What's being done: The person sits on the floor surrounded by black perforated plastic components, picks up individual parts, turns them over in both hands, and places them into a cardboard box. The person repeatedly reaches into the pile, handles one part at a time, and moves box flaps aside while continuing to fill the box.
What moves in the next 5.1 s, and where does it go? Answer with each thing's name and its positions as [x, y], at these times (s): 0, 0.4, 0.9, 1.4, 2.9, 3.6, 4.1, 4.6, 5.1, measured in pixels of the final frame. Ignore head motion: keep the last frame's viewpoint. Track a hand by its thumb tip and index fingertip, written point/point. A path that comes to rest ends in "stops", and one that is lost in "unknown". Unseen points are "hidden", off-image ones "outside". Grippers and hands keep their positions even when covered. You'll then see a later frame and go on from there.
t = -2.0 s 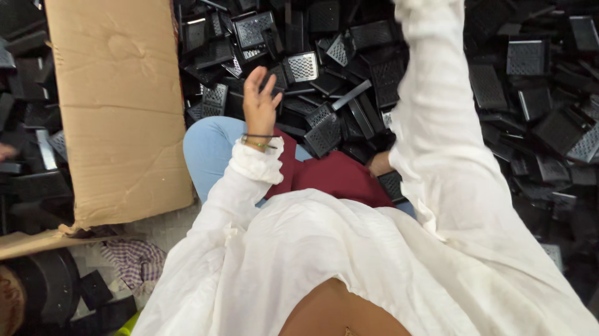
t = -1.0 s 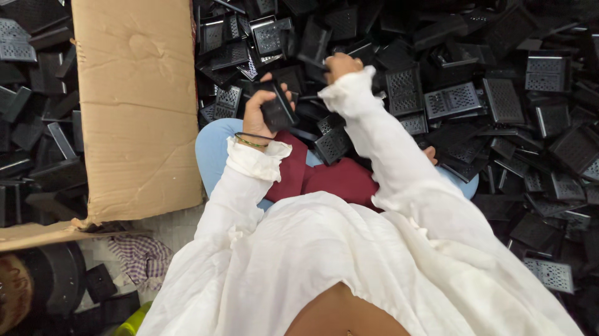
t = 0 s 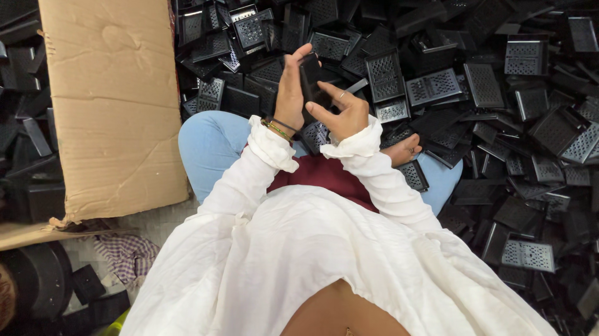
black plastic case half: [307, 89] [301, 76] [297, 77] [309, 41] hidden hidden hidden hidden hidden
black perforated plastic case half: [314, 82] [310, 84] [305, 84] [311, 39] hidden hidden hidden hidden hidden
black plastic case half: hidden hidden hidden hidden [307, 114] [302, 91] [300, 89] hidden hidden
black perforated plastic case half: hidden hidden hidden hidden [334, 68] [309, 82] [303, 87] hidden hidden
black perforated plastic case half: [385, 77] [385, 77] [385, 77] [385, 77] [385, 77] [385, 77] [385, 77] [385, 77] [351, 71]
left hand: [292, 62]/[310, 46] [316, 80]/[303, 51] [310, 74]/[301, 51] [287, 60]/[292, 49] [307, 75]/[314, 79] [265, 52]/[308, 45] [301, 71]/[301, 48] [276, 68]/[283, 68] [285, 61]/[282, 45]
right hand: [309, 107]/[319, 82] [308, 114]/[314, 86] [307, 113]/[314, 86] [331, 53]/[332, 46] [350, 69]/[359, 61] [308, 109]/[317, 80] [319, 102]/[325, 77] [388, 44]/[402, 34] [319, 71]/[329, 65]

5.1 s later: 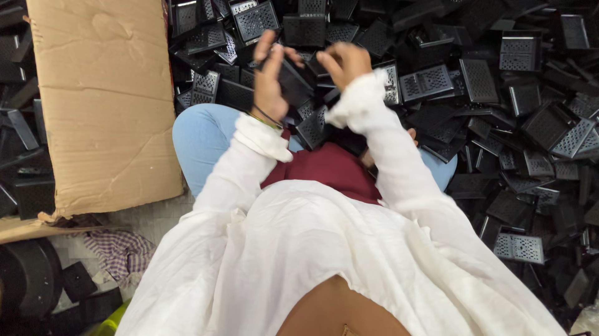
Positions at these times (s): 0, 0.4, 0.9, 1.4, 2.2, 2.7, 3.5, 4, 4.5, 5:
black plastic case half: [291, 82] [281, 113] [296, 91] [297, 72] hidden hidden hidden hidden hidden hidden
black perforated plastic case half: [348, 64] [323, 61] [313, 76] [306, 80] hidden hidden hidden hidden hidden hidden
black plastic case half: [304, 31] [304, 31] [304, 31] [304, 31] [304, 31] [308, 30] [288, 77] [301, 72] [300, 61] hidden
black perforated plastic case half: hidden hidden [379, 87] [379, 87] [379, 87] [391, 89] [314, 74] [308, 78] [301, 61] hidden
left hand: [281, 55]/[278, 39] [272, 70]/[291, 85] [267, 54]/[301, 45] [291, 62]/[302, 42] [258, 52]/[274, 50] [310, 31]/[332, 7] [252, 48]/[288, 37] [293, 59]/[300, 41] [283, 53]/[294, 49] [280, 62]/[287, 64]
right hand: [315, 66]/[325, 59] [323, 83]/[329, 66] [306, 101]/[320, 70] [301, 108]/[312, 76] [363, 25]/[372, 4] [396, 91]/[413, 66] [317, 97]/[323, 68] [303, 106]/[312, 77] [323, 72]/[325, 63] [358, 83]/[373, 74]

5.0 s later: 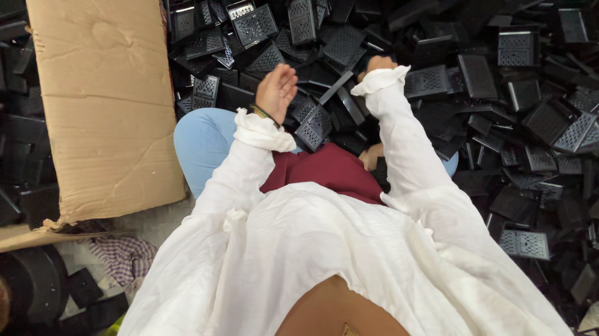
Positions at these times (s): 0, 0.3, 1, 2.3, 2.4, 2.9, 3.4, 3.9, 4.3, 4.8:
black perforated plastic case half: [376, 67] [305, 102] [301, 100] [300, 60] [341, 8] hidden hidden hidden hidden hidden
black plastic case half: hidden hidden [311, 90] [301, 58] [342, 8] hidden hidden hidden hidden hidden
black perforated plastic case half: hidden [378, 74] [378, 74] [378, 74] [379, 72] [381, 67] [393, 107] [339, 71] [317, 77] [318, 81]
black plastic case half: hidden hidden hidden hidden hidden hidden [352, 50] [321, 71] [298, 75] [308, 83]
left hand: [278, 65]/[286, 67] [292, 68]/[300, 65] [293, 57]/[314, 69] [284, 65]/[288, 51] [273, 59]/[281, 55] [343, 37]/[343, 24] [362, 57]/[353, 47] [313, 57]/[320, 48] [271, 52]/[296, 36] [283, 59]/[308, 45]
right hand: [357, 84]/[372, 74] [305, 100]/[310, 95] [320, 116]/[323, 96] [326, 65]/[326, 57] [352, 20]/[355, 20] [370, 90]/[389, 66] [372, 112]/[386, 92] [339, 91]/[343, 73] [312, 107]/[322, 79] [317, 109]/[323, 81]

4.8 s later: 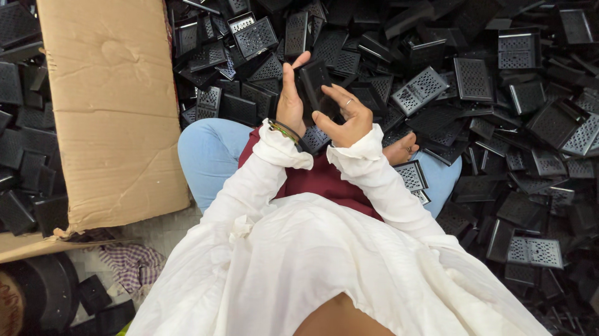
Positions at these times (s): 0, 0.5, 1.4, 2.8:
black perforated plastic case half: [317, 89] [313, 96] [314, 103] [316, 111]
black plastic case half: [308, 91] [308, 97] [308, 107] [309, 114]
left hand: [283, 69]/[308, 54] [284, 72]/[309, 56] [285, 87]/[307, 72] [289, 91]/[311, 77]
right hand: [317, 116]/[323, 89] [312, 124]/[320, 95] stops

